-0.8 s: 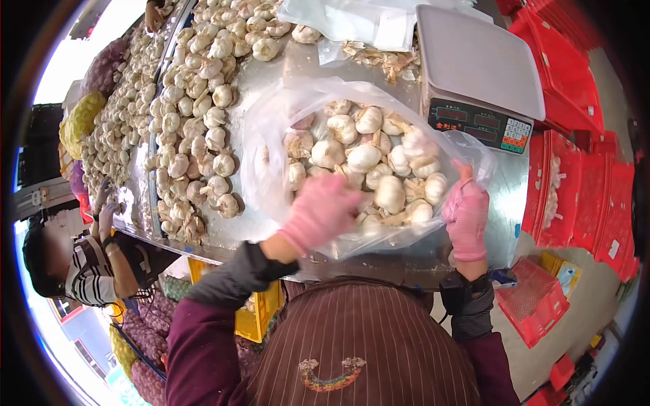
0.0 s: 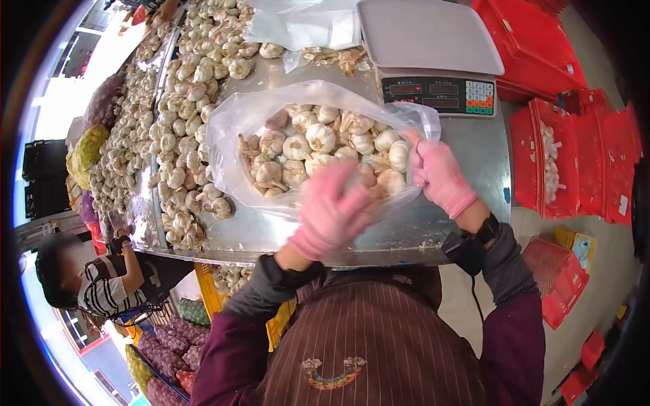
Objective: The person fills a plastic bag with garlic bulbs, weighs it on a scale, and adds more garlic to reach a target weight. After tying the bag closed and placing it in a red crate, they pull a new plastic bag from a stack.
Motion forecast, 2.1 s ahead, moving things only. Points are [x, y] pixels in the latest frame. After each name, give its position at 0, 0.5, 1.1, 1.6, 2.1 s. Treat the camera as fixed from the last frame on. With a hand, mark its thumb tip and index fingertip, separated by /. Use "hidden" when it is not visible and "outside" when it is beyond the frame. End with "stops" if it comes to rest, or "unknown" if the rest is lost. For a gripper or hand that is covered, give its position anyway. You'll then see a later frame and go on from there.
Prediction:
translucent plastic bag of garlic: [320, 150] [217, 166] [240, 147] [284, 147] [238, 136]
left hand: [372, 208]/[369, 181] [166, 176]/[166, 165] [217, 178]/[216, 161] [333, 204]/[342, 180] [179, 151]/[184, 140]
right hand: [412, 133]/[400, 140] [224, 126]/[216, 136] [309, 100]/[305, 109] [373, 107]/[365, 112] [222, 121]/[219, 122]

